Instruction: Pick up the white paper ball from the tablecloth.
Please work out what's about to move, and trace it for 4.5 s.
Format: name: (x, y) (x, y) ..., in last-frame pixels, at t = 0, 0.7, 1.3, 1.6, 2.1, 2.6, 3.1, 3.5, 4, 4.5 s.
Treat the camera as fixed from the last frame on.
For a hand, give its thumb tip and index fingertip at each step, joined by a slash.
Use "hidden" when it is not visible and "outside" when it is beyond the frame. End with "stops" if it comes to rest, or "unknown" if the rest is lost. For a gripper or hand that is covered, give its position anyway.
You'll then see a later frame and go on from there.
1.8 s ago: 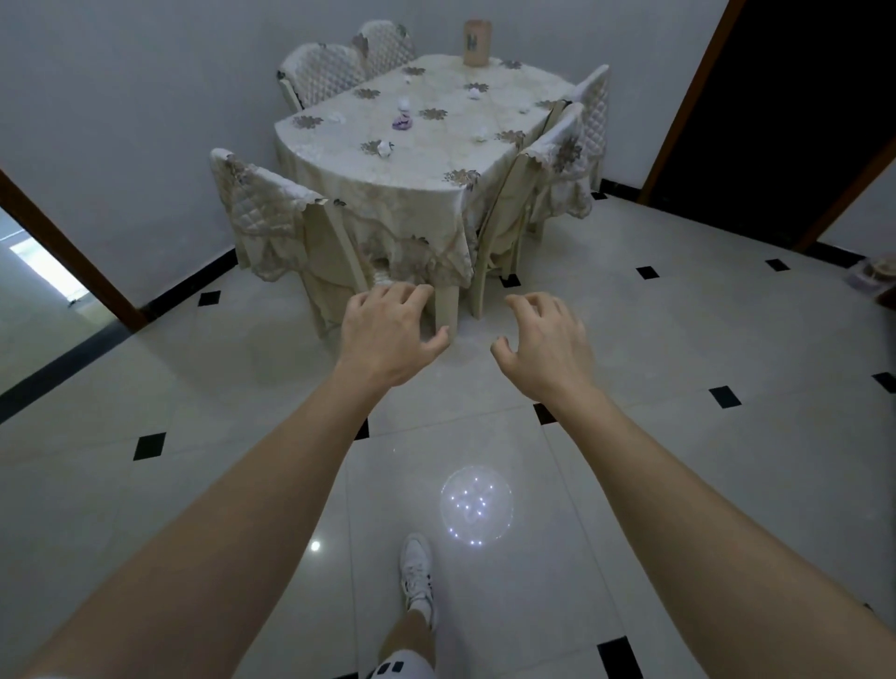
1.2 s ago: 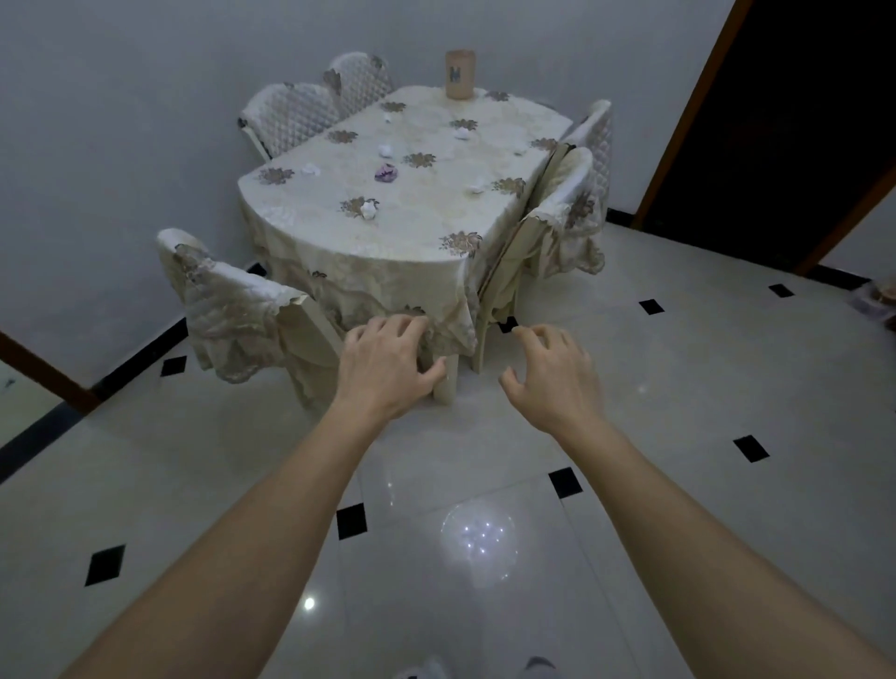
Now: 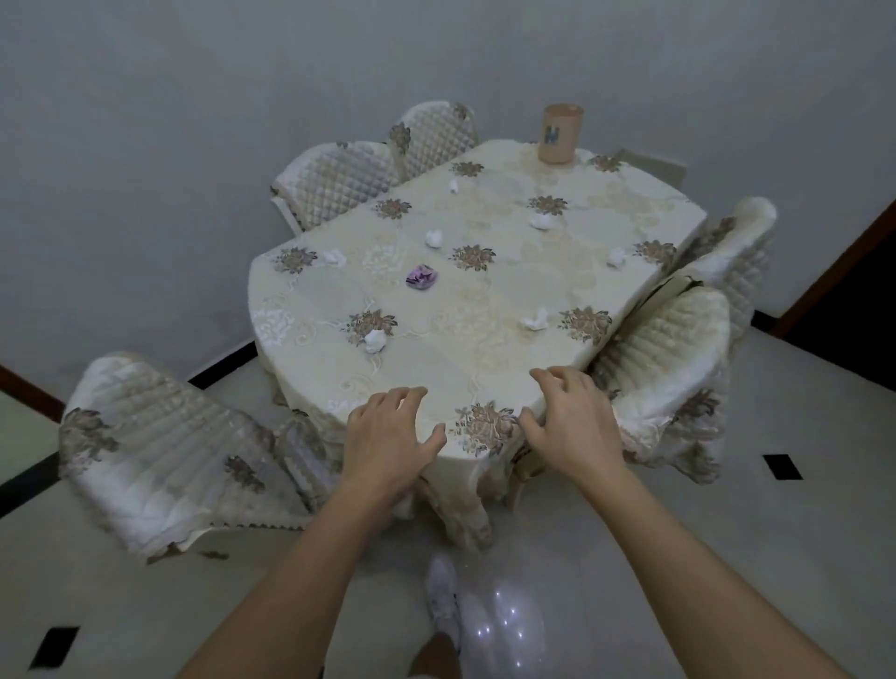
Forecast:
white paper ball: (374, 340) (374, 340) (377, 333) (389, 341) (408, 311) (385, 311) (305, 378) (232, 454) (16, 554) outside
white paper ball: (535, 321) (535, 321) (526, 322) (524, 322) (503, 306) (487, 302) (422, 329) (359, 376) (185, 425) (11, 425)
left hand: (439, 426)/(421, 391) (393, 351)/(377, 330) (393, 346)/(388, 328) (388, 349)/(388, 339) (423, 300)/(421, 311) (401, 296)/(395, 313) (317, 349)/(318, 379) (241, 418)/(251, 450) (20, 508)/(43, 543) outside
right hand: (529, 411)/(538, 378) (505, 331)/(515, 314) (516, 320)/(528, 307) (523, 320)/(528, 319) (492, 298)/(491, 307) (470, 294)/(486, 298) (401, 320)/(422, 333) (341, 376)/(358, 386) (154, 432)/(167, 441) outside

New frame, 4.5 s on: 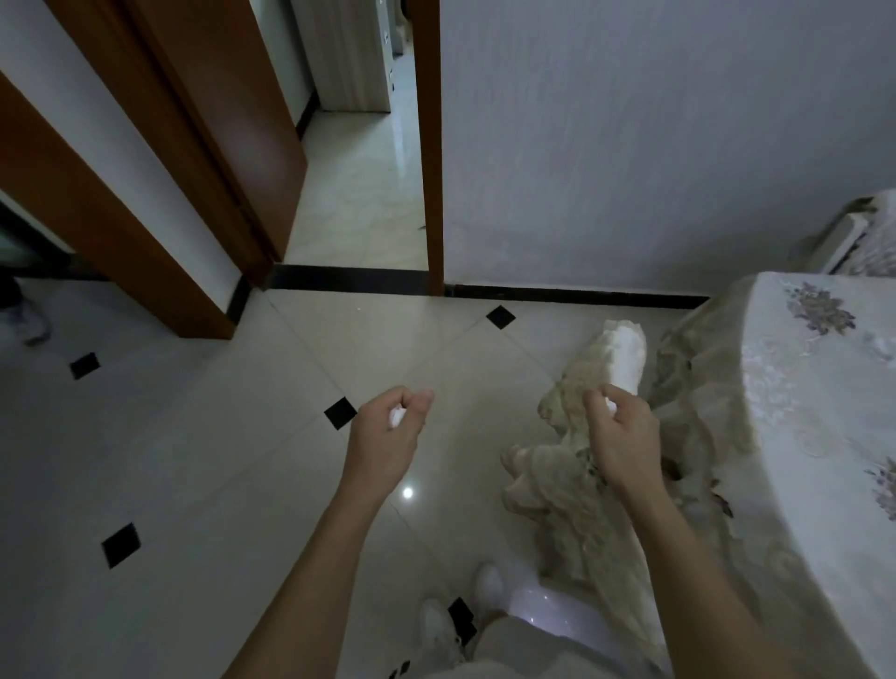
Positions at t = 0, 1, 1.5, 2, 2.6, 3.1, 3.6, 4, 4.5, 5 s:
white paper ball: (396, 416) (511, 147) (606, 81) (711, 60) outside outside outside outside outside outside
white paper ball: (610, 406) (606, 178) (667, 112) (756, 102) outside outside outside outside outside outside
left hand: (428, 393)/(406, 431) (534, 152)/(514, 167) (624, 95)/(600, 100) (729, 73)/(702, 84) outside/(895, 77) outside outside outside outside outside
right hand: (592, 394)/(607, 427) (595, 192)/(604, 195) (660, 129)/(663, 126) (748, 113)/(742, 125) outside outside outside outside outside outside

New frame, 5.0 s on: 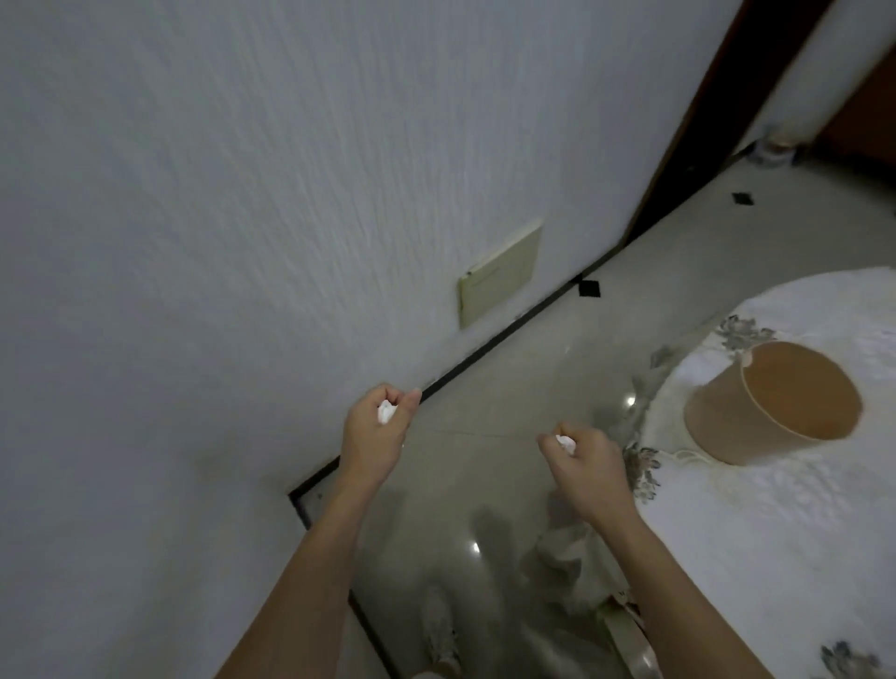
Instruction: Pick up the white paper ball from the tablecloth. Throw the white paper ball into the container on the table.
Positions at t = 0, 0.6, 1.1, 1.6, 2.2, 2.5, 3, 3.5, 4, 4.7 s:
white paper ball: (386, 412) (608, 278) (797, 310) (848, 365) hidden hidden hidden hidden hidden hidden
white paper ball: (566, 444) (724, 342) (853, 378) (859, 381) hidden hidden hidden hidden hidden hidden
left hand: (416, 392)/(400, 422) (650, 275)/(610, 291) (810, 321)/(804, 317) (822, 369)/(881, 359) (794, 415)/(845, 424) (760, 487)/(805, 504) (704, 590)/(761, 597) (719, 640)/(756, 611) (704, 636)/(745, 603) outside
right hand: (546, 440)/(577, 464) (706, 325)/(702, 354) (853, 363)/(846, 383) (851, 371)/(886, 371) (802, 520)/(830, 536) (765, 575)/(794, 599) outside outside outside outside

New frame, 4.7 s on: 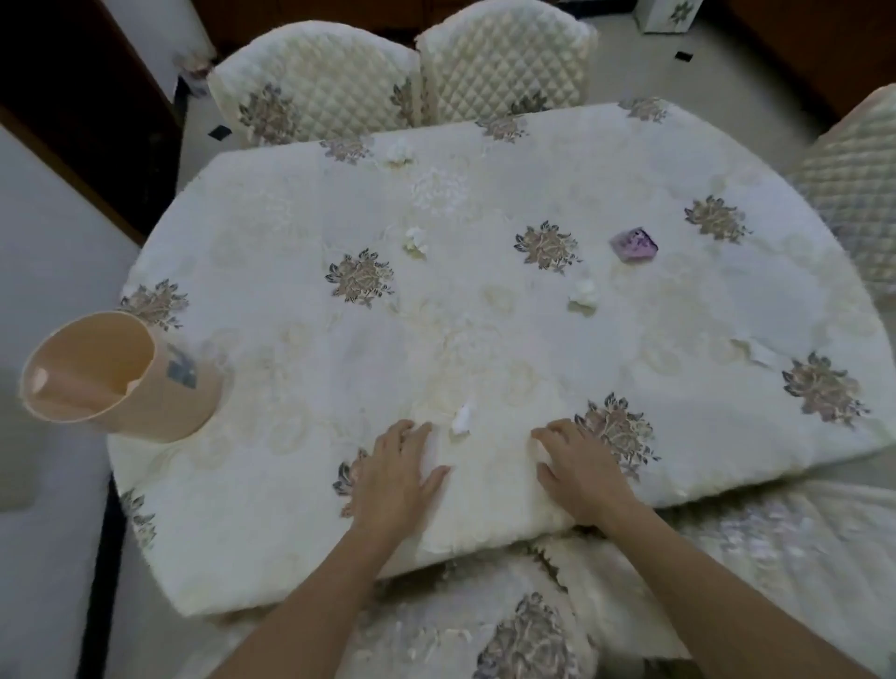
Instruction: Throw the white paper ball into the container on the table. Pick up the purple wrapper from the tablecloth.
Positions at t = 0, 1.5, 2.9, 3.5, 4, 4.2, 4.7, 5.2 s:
small white paper ball: (461, 420) hidden outside outside hidden hidden hidden hidden
white paper ball: (584, 294) (606, 339) hidden hidden hidden (77, 362) (131, 346) hidden
left hand: (445, 470)/(427, 433) (498, 388)/(506, 421) outside outside outside outside (64, 348)/(74, 327) (48, 402)/(77, 355)
right hand: (542, 465)/(536, 436) (593, 326)/(600, 355) outside/(36, 587) outside outside outside (59, 356)/(75, 321) (158, 413)/(188, 377)

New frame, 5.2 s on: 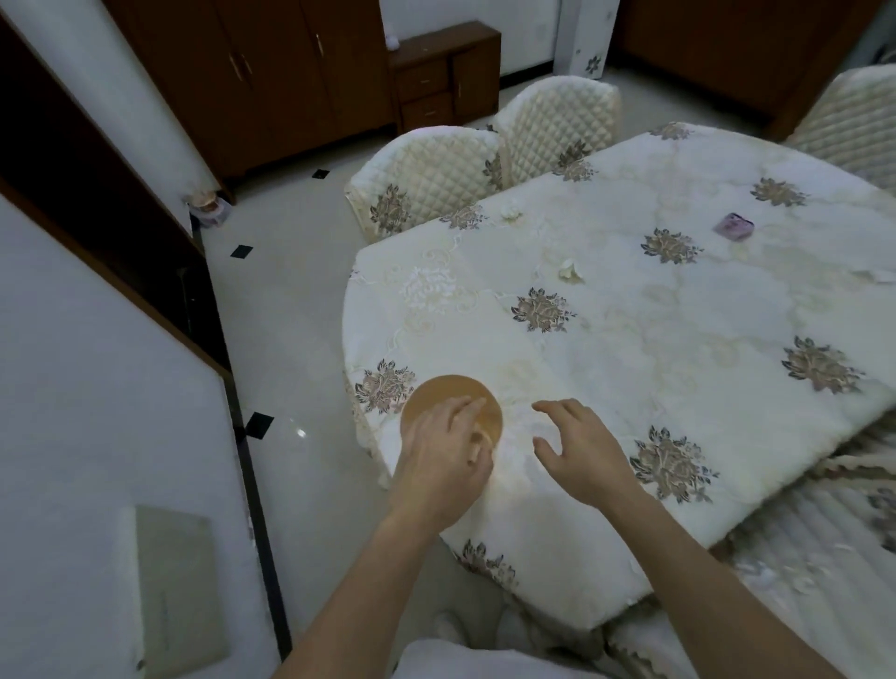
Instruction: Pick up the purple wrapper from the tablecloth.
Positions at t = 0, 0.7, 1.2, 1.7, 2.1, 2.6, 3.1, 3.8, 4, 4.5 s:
left hand: (484, 445)/(478, 404) (620, 560)/(620, 505) (758, 529)/(735, 479) outside/(857, 451) outside outside outside outside outside outside/(878, 252)
right hand: (537, 440)/(536, 407) (678, 568)/(689, 522) (817, 547)/(807, 504) outside outside outside outside outside outside (841, 212)/(804, 199)

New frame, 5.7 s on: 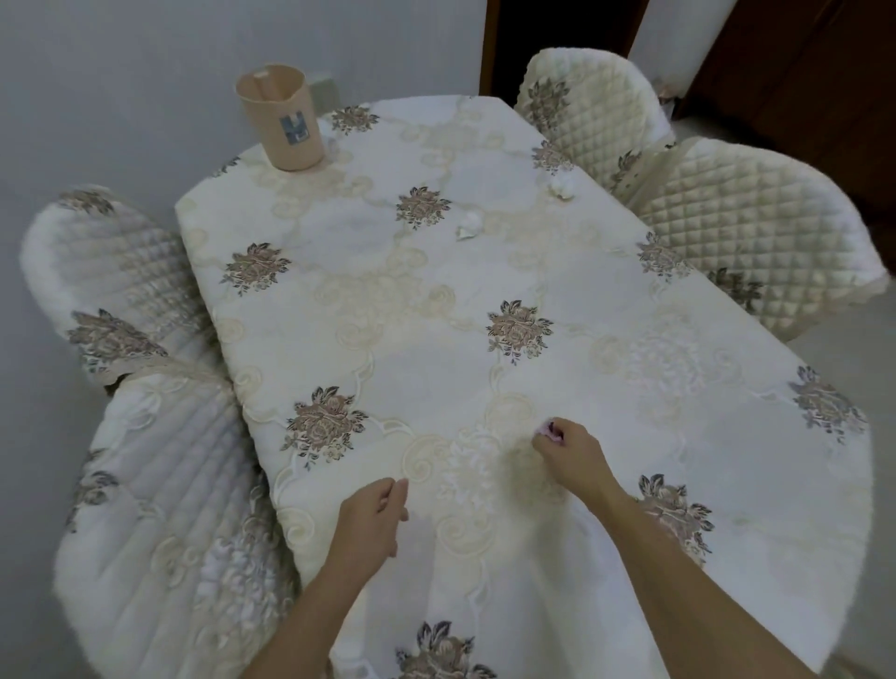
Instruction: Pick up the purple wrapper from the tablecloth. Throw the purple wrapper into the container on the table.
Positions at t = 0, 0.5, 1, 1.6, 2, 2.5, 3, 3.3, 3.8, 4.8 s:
white paper ball: hidden (334, 516) (142, 635) outside outside outside outside outside outside (166, 7)
purple wrapper: (552, 433) (535, 513) (407, 553) (90, 665) outside outside outside outside (51, 116) (207, 28)
left hand: (403, 482)/(395, 521) (359, 497)/(341, 553) (148, 609)/outside outside outside outside outside outside outside outside/(150, 3)
right hand: (540, 443)/(555, 449) (493, 513)/(531, 545) (361, 561)/(394, 602) outside outside outside outside outside (23, 110)/(23, 110) (185, 6)/(180, 18)

